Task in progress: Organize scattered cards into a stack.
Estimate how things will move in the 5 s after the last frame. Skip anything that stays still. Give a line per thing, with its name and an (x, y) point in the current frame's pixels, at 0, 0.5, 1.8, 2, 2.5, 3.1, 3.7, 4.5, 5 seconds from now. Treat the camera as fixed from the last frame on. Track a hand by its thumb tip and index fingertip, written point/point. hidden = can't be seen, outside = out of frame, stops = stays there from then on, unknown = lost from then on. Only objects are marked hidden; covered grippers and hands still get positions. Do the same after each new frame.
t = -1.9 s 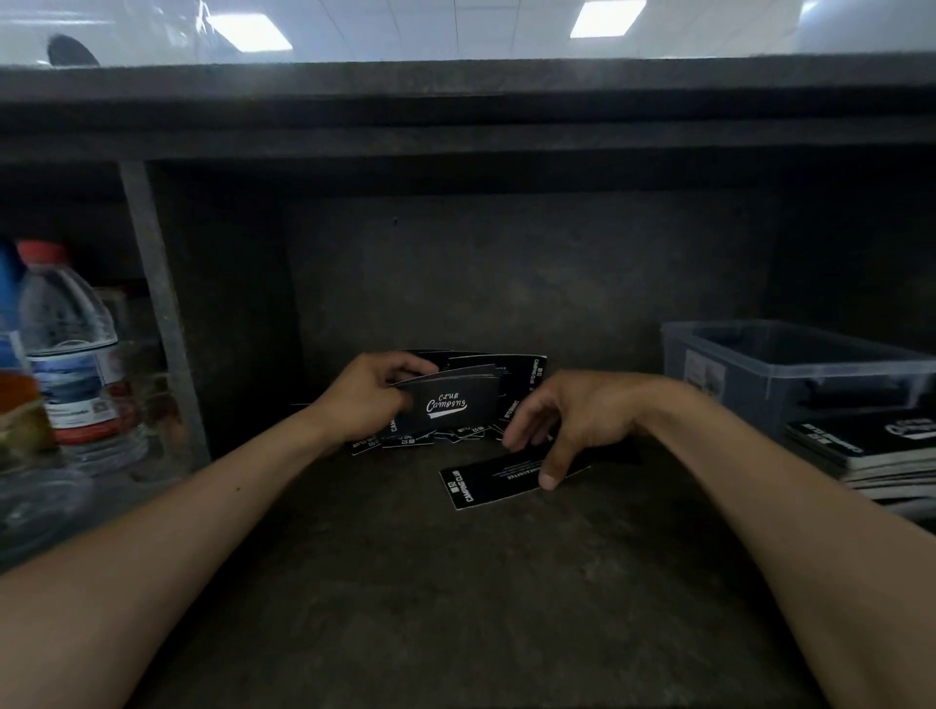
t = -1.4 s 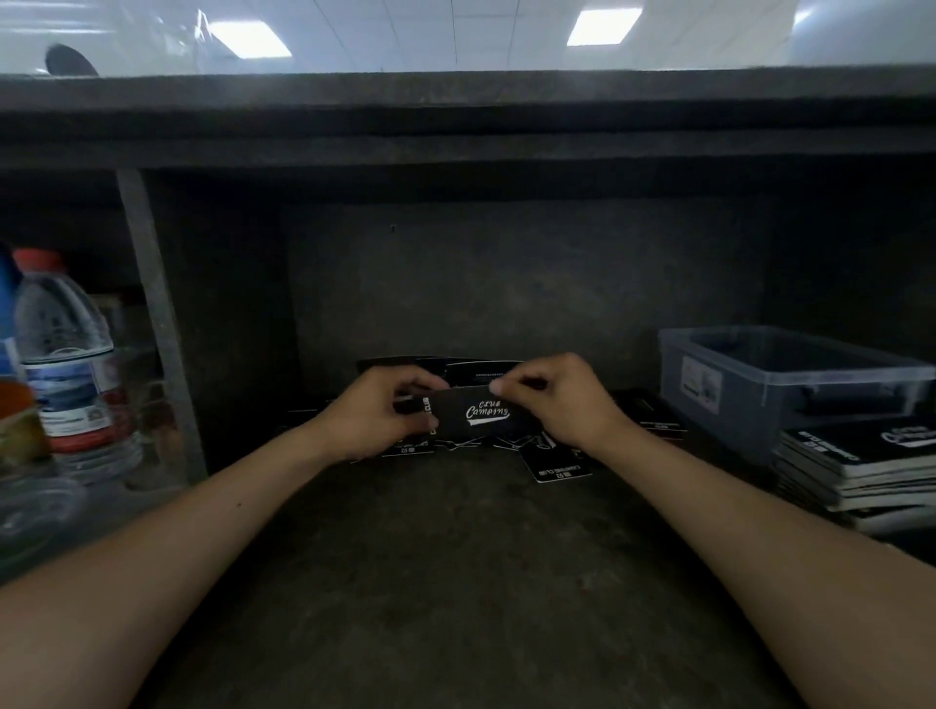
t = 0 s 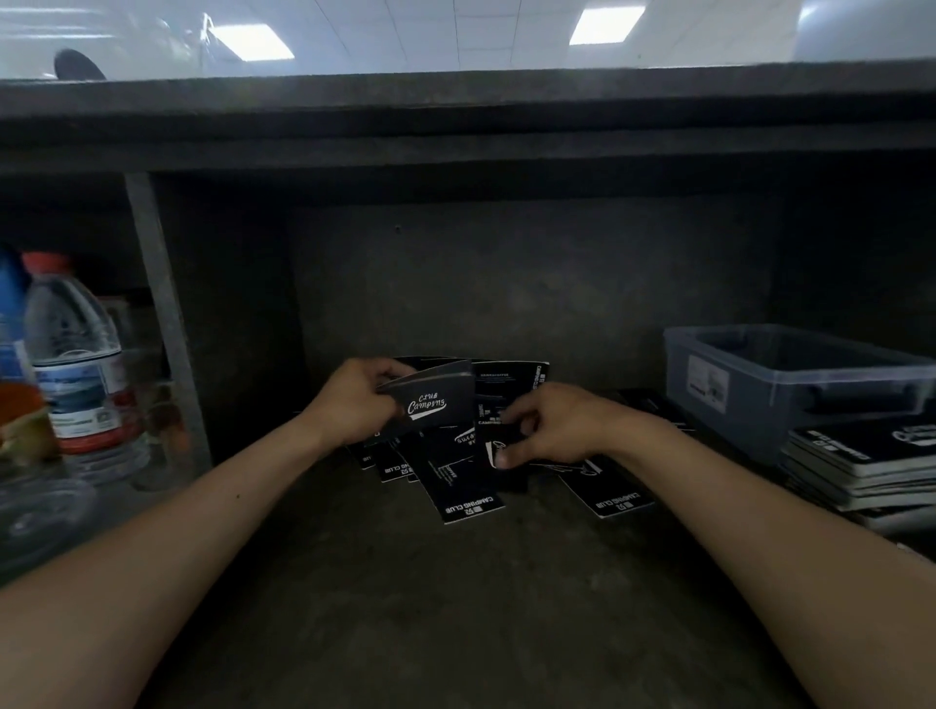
stack of black cards: (427, 401) (441, 405) (432, 401) (433, 399) (439, 405) (449, 406) (443, 408) (449, 412) (461, 412)
black card: (505, 456) (522, 443) (506, 436) (530, 433) (541, 360) hidden hidden hidden hidden
black card: hidden hidden hidden hidden (533, 442) (548, 451) (541, 356) (456, 397) hidden
black card: hidden hidden hidden hidden hidden hidden (522, 447) (533, 456) (521, 426)
left hand: (399, 413)/(417, 383) (406, 412)/(435, 381) (405, 402)/(419, 390) (402, 398)/(418, 385) (405, 406)/(422, 393) (407, 399)/(424, 392) (410, 411)/(431, 397) (414, 403)/(427, 392) (444, 413)/(450, 389)
right hand: (493, 468)/(501, 419) (524, 459)/(544, 420) (488, 459)/(524, 426) (531, 435)/(542, 404) (575, 364)/(570, 342) (516, 461)/(517, 386) (544, 352)/(537, 352) (501, 457)/(530, 411) (517, 395)/(523, 400)

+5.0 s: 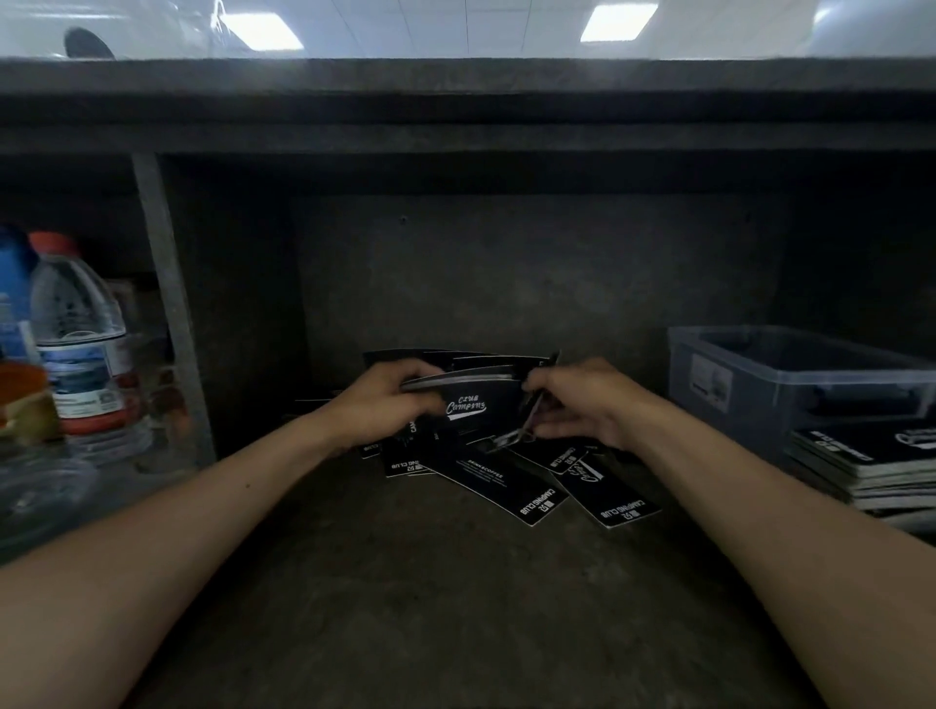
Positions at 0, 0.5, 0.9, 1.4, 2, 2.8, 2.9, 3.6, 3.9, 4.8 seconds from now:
stack of black cards: (462, 403) (455, 409) (460, 402) (458, 406) (462, 407) (447, 398) (450, 407) (457, 406) (444, 407) (437, 391)
black card: (522, 420) (464, 375) hidden hidden hidden hidden hidden hidden hidden hidden
black card: (490, 477) (493, 479) (543, 445) (482, 403) hidden hidden hidden hidden hidden hidden
black card: hidden hidden hidden (543, 446) (546, 457) (495, 396) (488, 391) hidden hidden hidden
black card: (598, 484) (598, 484) (598, 484) (598, 484) (598, 484) (598, 484) (598, 484) (578, 489) (485, 395) hidden
left hand: (446, 404)/(452, 380) (421, 399)/(442, 379) (421, 400)/(446, 376) (438, 413)/(449, 382) (414, 406)/(445, 385) (450, 394)/(449, 373) (455, 393)/(451, 376) (431, 415)/(445, 384) (456, 367)/(453, 385) (400, 395)/(414, 370)
right hand: (520, 388)/(524, 394) (473, 476)/(486, 449) (520, 415)/(522, 406) (511, 398)/(515, 395) (513, 460)/(547, 421) (519, 366)/(536, 356) (513, 373)/(536, 367) (551, 453)/(542, 430) (516, 389)/(526, 378) (517, 443)/(525, 411)

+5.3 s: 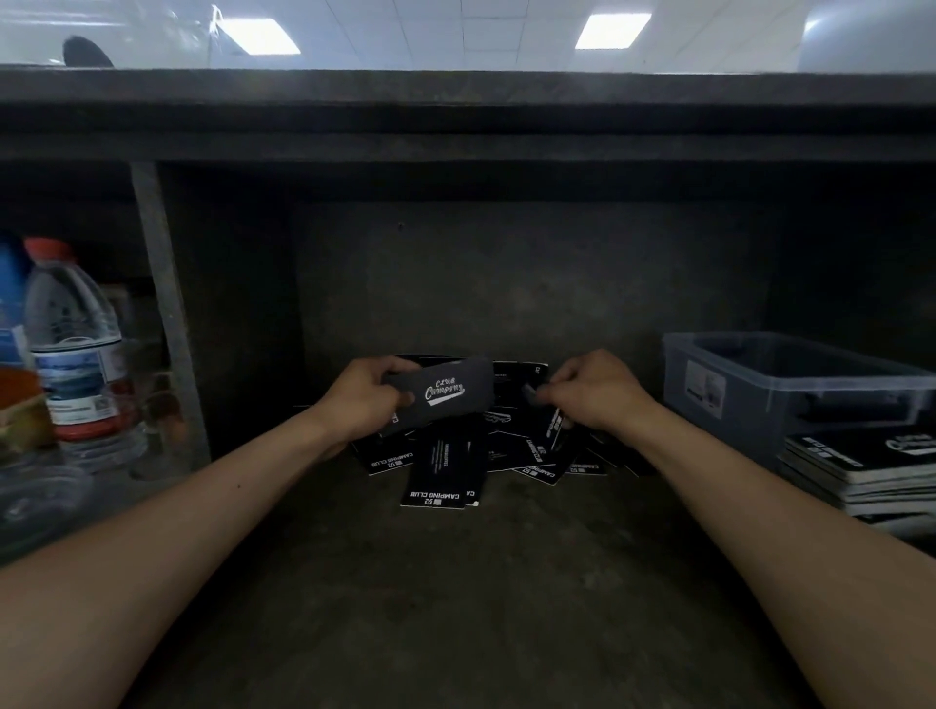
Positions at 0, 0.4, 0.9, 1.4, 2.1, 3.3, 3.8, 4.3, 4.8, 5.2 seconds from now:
stack of black cards: (442, 392) (451, 407) (454, 405) (431, 401) (437, 403) (440, 411) (443, 413) (454, 406) (447, 414) (443, 415)
black card: (537, 420) (500, 407) (460, 408) hidden hidden hidden hidden hidden hidden hidden
black card: hidden hidden (403, 467) (403, 467) (439, 464) hidden hidden hidden hidden hidden
black card: (446, 468) (446, 468) (446, 468) (446, 468) (446, 468) (447, 479) (474, 472) (462, 420) hidden hidden
black card: hidden hidden hidden hidden hidden hidden (535, 465) (535, 465) (498, 448) (528, 373)
left hand: (406, 399)/(422, 373) (422, 417)/(439, 383) (432, 417)/(439, 379) (398, 401)/(411, 375) (397, 414)/(421, 381) (428, 400)/(427, 384) (440, 385)/(439, 386) (456, 391)/(454, 392) (435, 418)/(437, 388) (424, 430)/(440, 389)
right hand: (529, 393)/(547, 401) (518, 411)/(524, 384) (510, 414)/(519, 382) (506, 433)/(501, 420) (490, 470)/(473, 448) (503, 468)/(466, 439) (495, 480)/(495, 451) (490, 420)/(509, 420) (490, 462)/(485, 436) (523, 356)/(517, 300)

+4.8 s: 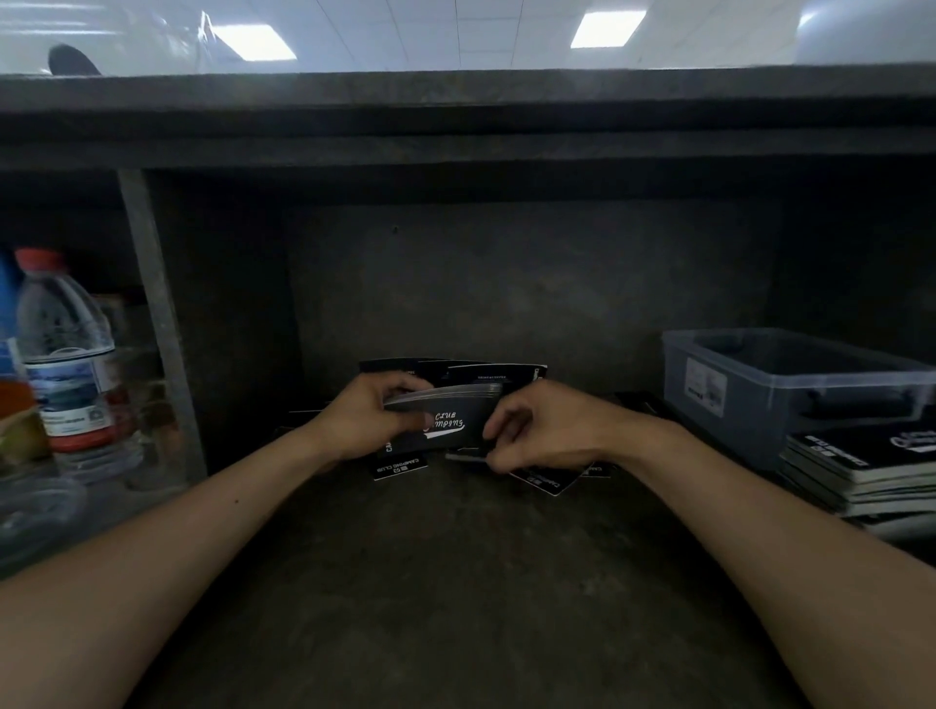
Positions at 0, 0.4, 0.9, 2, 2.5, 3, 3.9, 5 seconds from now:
stack of black cards: (445, 418) (441, 419) (451, 418) (451, 406) (448, 418) (440, 416) (457, 413) (425, 400)
black card: (490, 456) (521, 377) (448, 420) hidden hidden hidden hidden hidden
black card: (550, 477) (550, 477) (550, 477) (483, 417) hidden hidden hidden hidden
black card: hidden hidden hidden hidden (538, 436) (546, 401) (479, 416) hidden
left hand: (433, 422)/(434, 392) (421, 434)/(437, 392) (423, 425)/(441, 391) (440, 393)/(450, 390) (421, 433)/(433, 392) (413, 417)/(425, 392) (437, 432)/(442, 386) (392, 406)/(409, 380)
right hand: (488, 466)/(483, 440) (520, 357)/(512, 301) (525, 423)/(527, 404) (519, 415)/(516, 422) (517, 446)/(525, 423) (548, 404)/(551, 385) (504, 425)/(528, 422) (547, 427)/(598, 412)

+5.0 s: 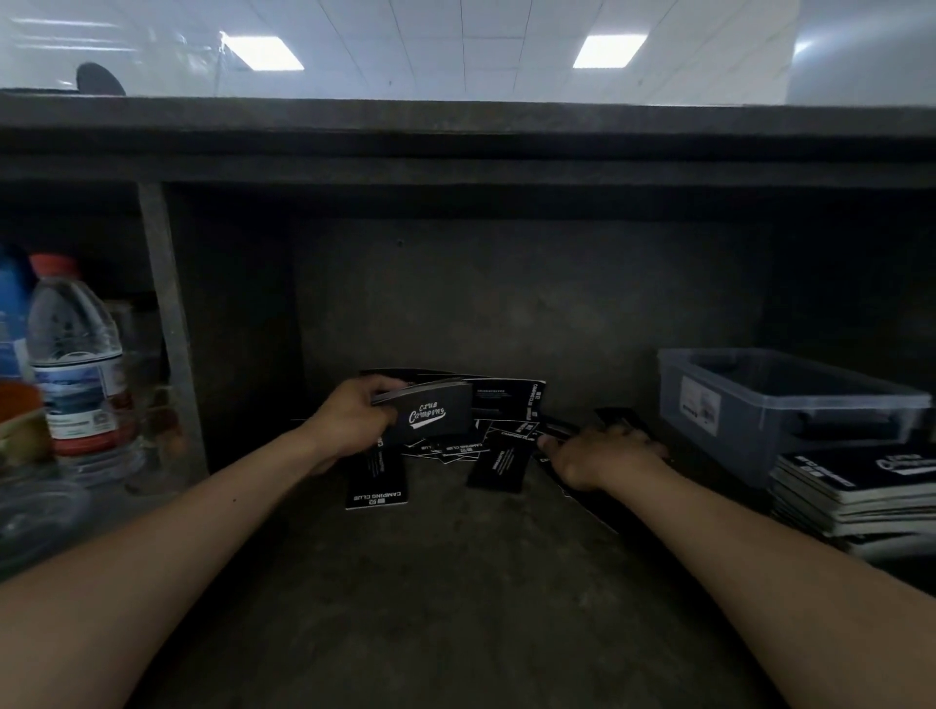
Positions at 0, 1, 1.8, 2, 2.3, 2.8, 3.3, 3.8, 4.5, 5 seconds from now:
stack of black cards: (426, 411) (434, 406) (422, 417) (449, 415) (418, 389) (426, 403) (431, 416) (419, 418) (463, 428) (481, 404)
black card: hidden (521, 430) (488, 404) (459, 422) hidden hidden hidden hidden hidden hidden
black card: hidden hidden hidden hidden (501, 464) (507, 466) (510, 459) (489, 405) hidden hidden
black card: (600, 494) (546, 548) stops
left hand: (393, 417)/(410, 391) (396, 411)/(414, 382) (421, 442)/(438, 397) (433, 431)/(436, 395) (390, 395)/(394, 370) (398, 407)/(403, 382) (398, 419)/(420, 389) (416, 397)/(430, 399) (432, 438)/(445, 395) (441, 413)/(449, 381)
right hand: (544, 440)/(594, 427) (515, 431)/(506, 423) (525, 399)/(530, 383) (497, 426)/(508, 417) (478, 454)/(470, 425) (477, 461)/(483, 427) (488, 462)/(506, 414) (529, 387)/(529, 371) (499, 416)/(488, 388) (523, 400)/(505, 370)

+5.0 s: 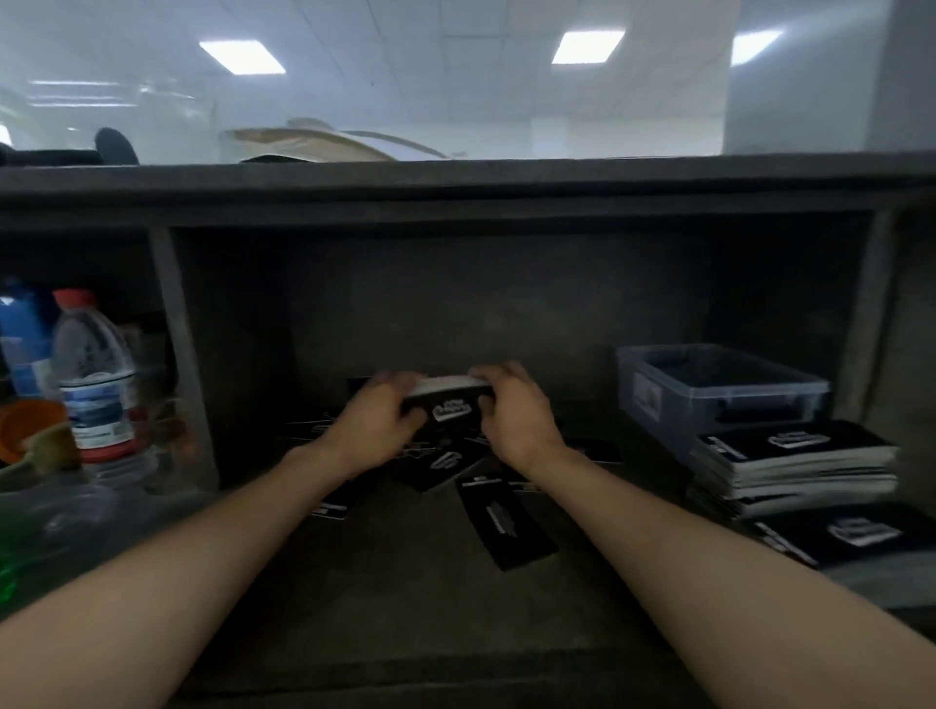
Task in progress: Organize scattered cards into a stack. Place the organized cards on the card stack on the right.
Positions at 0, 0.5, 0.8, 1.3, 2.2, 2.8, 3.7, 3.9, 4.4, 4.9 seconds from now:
stack of black cards: (449, 403) (769, 440) (874, 523) (889, 516) hidden hidden hidden hidden hidden hidden
black card: (336, 501) (336, 501) (336, 501) (359, 486) (397, 459) (391, 473) stops
black card: hidden hidden hidden hidden hidden hidden hidden hidden (423, 465) (441, 396)
left hand: (416, 412)/(424, 384) (678, 446)/(677, 427) (802, 519)/(781, 492) (399, 478)/(381, 449) (392, 421)/(363, 406) (410, 396)/(404, 370) (415, 418)/(395, 379) (405, 428)/(379, 415) (391, 427)/(396, 425) (425, 406)/(424, 398)
right hand: (486, 398)/(471, 372) (792, 394)/(803, 359) (896, 489)/(931, 440) (536, 502)/(533, 454) (459, 429)/(488, 404) (461, 426)/(485, 404) (486, 426)/(517, 419) (489, 427)/(542, 415) (407, 468)/(420, 441) (442, 408)/(444, 396)

